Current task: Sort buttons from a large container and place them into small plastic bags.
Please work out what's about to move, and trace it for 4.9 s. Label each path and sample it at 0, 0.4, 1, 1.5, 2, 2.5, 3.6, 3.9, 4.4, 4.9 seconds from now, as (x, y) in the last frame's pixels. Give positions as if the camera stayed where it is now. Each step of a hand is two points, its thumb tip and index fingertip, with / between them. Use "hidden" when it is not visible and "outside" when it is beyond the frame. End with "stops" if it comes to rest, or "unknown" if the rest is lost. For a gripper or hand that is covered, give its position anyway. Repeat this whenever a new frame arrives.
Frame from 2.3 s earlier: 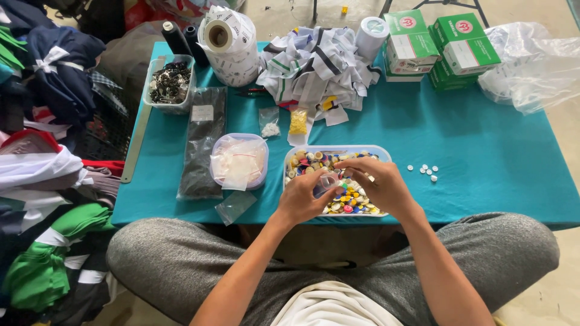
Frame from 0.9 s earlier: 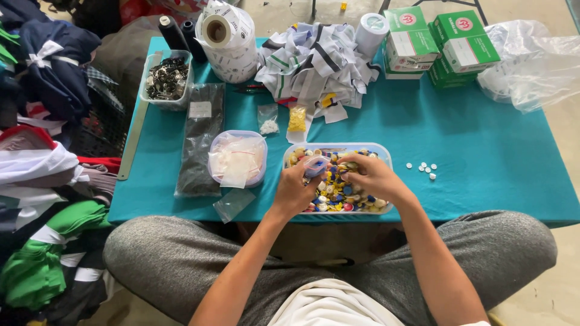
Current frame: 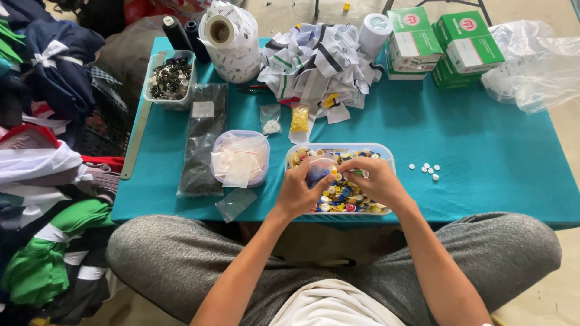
small clear plastic bag of blue buttons: (320, 173) (323, 178) (326, 183) (324, 178) (323, 178) (324, 178) (325, 179) (324, 179) (325, 178) (330, 184)
left hand: (340, 178)/(323, 172) (343, 183)/(333, 173) (340, 184)/(333, 181) (338, 180)/(331, 175) (338, 179)/(331, 175) (339, 180)/(331, 175) (339, 181)/(330, 177) (340, 180)/(331, 177) (341, 183)/(330, 173) (344, 189)/(335, 181)
right hand: (345, 174)/(336, 169) (345, 172)/(341, 166) (348, 169)/(341, 164) (335, 195)/(339, 182) (349, 176)/(340, 171) (351, 173)/(344, 166) (357, 167)/(347, 160) (363, 162)/(352, 153) (358, 172)/(349, 163) (341, 176)/(334, 171)

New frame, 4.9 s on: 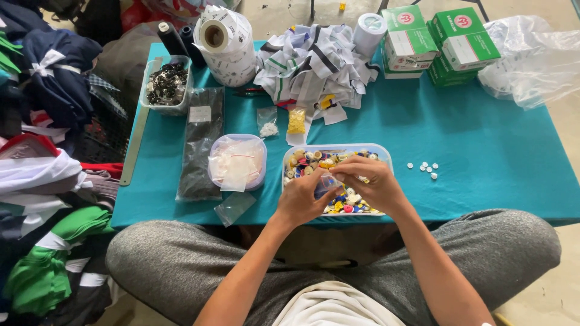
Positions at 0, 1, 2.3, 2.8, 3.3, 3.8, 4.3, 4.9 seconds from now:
small clear plastic bag of blue buttons: (326, 184) (319, 178) (320, 180) (327, 183) (325, 184) (319, 174) (318, 169) (315, 170)
left hand: (340, 189)/(331, 181) (335, 178)/(327, 175) (334, 180)/(327, 177) (338, 187)/(331, 180) (340, 191)/(333, 179) (335, 181)/(328, 174) (333, 182)/(323, 166) (329, 175)/(322, 168)
right hand: (337, 176)/(329, 171) (351, 165)/(340, 153) (350, 172)/(338, 164) (343, 178)/(338, 166) (347, 171)/(339, 162) (353, 182)/(352, 173) (350, 173)/(345, 162) (335, 186)/(331, 174)

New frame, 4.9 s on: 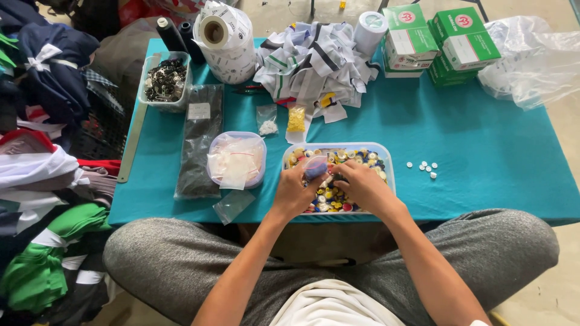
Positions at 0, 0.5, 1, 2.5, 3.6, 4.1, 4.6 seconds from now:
small clear plastic bag of blue buttons: (315, 168) (316, 167) (314, 168) (324, 183) (323, 170) (325, 170) (317, 166)
left hand: (330, 173)/(323, 165) (329, 169)/(321, 171) (329, 170)/(322, 157) (343, 191)/(335, 178) (337, 178)/(330, 167) (341, 182)/(333, 169) (334, 171)/(323, 170)
right hand: (336, 184)/(332, 172) (352, 163)/(341, 157) (346, 168)/(339, 157) (335, 183)/(332, 175) (339, 186)/(332, 176) (352, 170)/(340, 162) (354, 171)/(344, 157)

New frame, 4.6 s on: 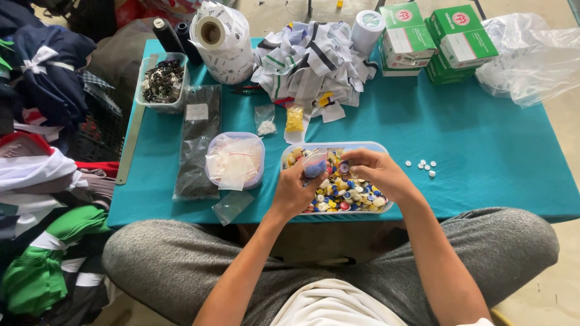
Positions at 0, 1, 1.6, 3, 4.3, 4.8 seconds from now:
small clear plastic bag of blue buttons: (314, 167) (318, 174) (328, 185) (321, 182) stops
left hand: (331, 171)/(321, 171) (339, 180)/(331, 174) (340, 192)/(332, 180) (339, 187)/(331, 180) (337, 190)/(330, 184) (338, 187)/(323, 191)
right hand: (352, 171)/(342, 157) (340, 177)/(337, 170) (345, 170)/(344, 161) (331, 186)/(331, 177) (333, 182)/(333, 179) (334, 185)/(328, 180)

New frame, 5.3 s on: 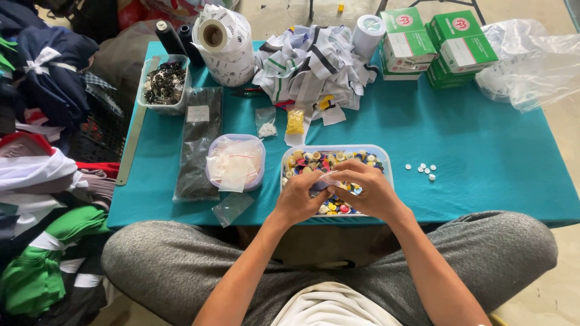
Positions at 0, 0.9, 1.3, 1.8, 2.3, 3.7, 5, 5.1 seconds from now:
left hand: (335, 189)/(325, 188) (339, 193)/(328, 186) (337, 191)/(333, 184) (331, 189)/(332, 183) (333, 187)/(334, 176) (333, 189)/(321, 193) (337, 193)/(330, 191) (339, 193)/(325, 192)
right hand: (333, 187)/(325, 181) (339, 178)/(334, 172) (340, 180)/(335, 172) (337, 183)/(333, 172) (334, 186)/(330, 174) stops

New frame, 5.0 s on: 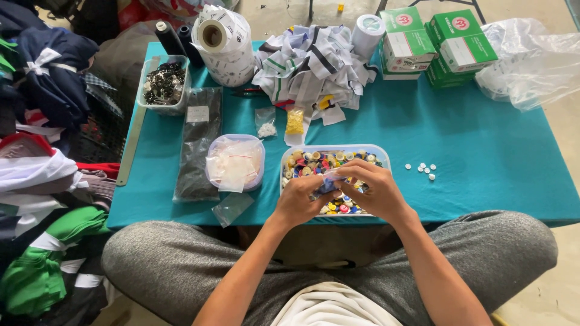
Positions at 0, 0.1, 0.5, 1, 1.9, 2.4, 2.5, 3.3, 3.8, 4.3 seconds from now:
small clear plastic bag of blue buttons: (328, 183) (329, 183) (329, 184) (321, 174) (315, 177) (313, 176) (313, 176) (314, 177) (315, 177) (323, 184)
left hand: (337, 193)/(330, 191) (339, 193)/(325, 192) (338, 194)/(325, 192) (345, 182)/(327, 179) (339, 181)/(324, 169) (331, 174)/(322, 172) (332, 174)/(322, 172) (332, 176)/(323, 170) (333, 177)/(324, 171) (341, 188)/(330, 176)
right hand: (338, 184)/(330, 176) (338, 185)/(330, 177) (336, 184)/(330, 178) (343, 181)/(339, 165) (349, 174)/(342, 163) (348, 171)/(338, 162) (350, 170)/(336, 161) (350, 166)/(340, 152) (346, 170)/(333, 149) (342, 170)/(344, 159)

